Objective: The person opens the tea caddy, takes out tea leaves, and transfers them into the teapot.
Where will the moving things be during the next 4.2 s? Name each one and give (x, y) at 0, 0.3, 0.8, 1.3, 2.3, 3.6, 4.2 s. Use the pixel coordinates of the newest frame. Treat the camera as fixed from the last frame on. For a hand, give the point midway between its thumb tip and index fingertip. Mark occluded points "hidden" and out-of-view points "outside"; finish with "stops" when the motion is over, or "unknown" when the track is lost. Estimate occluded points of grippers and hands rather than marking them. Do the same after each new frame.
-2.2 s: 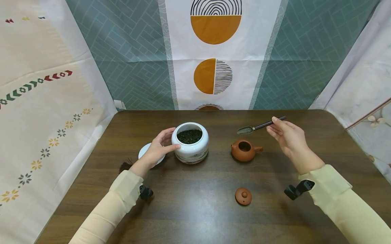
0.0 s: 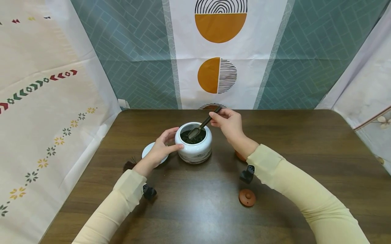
dark-handled metal tea scoop: (205, 123) (204, 125) (200, 127) (200, 129) (203, 129) (222, 122) (252, 126)
right hand: (210, 114) (207, 116) (200, 120) (197, 124) (206, 120) (231, 112) (261, 118)

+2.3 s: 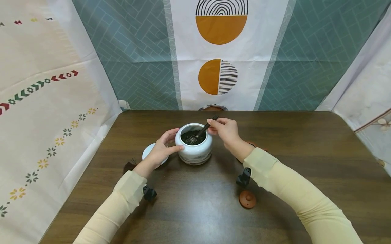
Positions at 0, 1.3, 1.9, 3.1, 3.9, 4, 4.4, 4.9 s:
dark-handled metal tea scoop: (203, 130) (222, 123) (253, 127) (269, 139) (267, 137) (268, 136) (272, 134) (284, 133)
right hand: (207, 122) (232, 113) (262, 119) (277, 132) (272, 130) (274, 130) (281, 127) (294, 127)

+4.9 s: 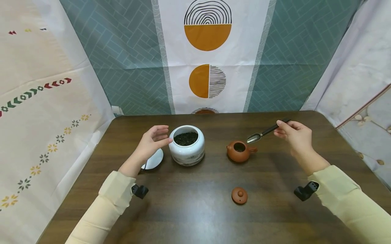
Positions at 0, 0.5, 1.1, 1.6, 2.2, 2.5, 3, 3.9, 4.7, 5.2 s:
dark-handled metal tea scoop: (269, 130) (279, 136) (280, 146) (275, 156) (273, 160) (272, 161) (271, 162) (271, 163) (264, 160) (264, 160)
left hand: (168, 134) (184, 133) (203, 133) (214, 136) (229, 145) (230, 145) (233, 148) stops
right hand: (278, 124) (289, 130) (289, 136) (282, 146) (277, 151) (275, 152) (275, 153) (274, 153) (246, 175) (237, 195)

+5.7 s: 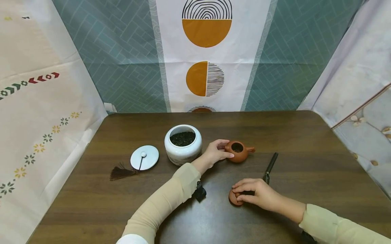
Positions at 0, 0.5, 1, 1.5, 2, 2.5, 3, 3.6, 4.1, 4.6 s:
small brown clay teapot lid: (236, 197) (239, 174) (240, 151) (237, 146) stops
left hand: (231, 148) (230, 148) (230, 148) (230, 148) (230, 148) (225, 155) (200, 158) (147, 143) (141, 150) (141, 153)
right hand: (234, 196) (238, 174) (240, 150) (236, 144) (236, 144) (232, 139) (217, 134) (203, 137) (194, 142) (193, 142)

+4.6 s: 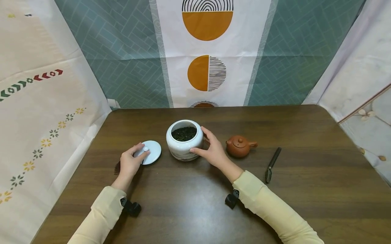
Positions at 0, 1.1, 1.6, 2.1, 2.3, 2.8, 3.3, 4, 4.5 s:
white tea caddy lid with tassel: (148, 152) (148, 149) (150, 139) (159, 127) (167, 126) (182, 127) stops
left hand: (144, 148) (144, 145) (146, 135) (157, 123) (164, 122) (179, 122) (183, 123) stops

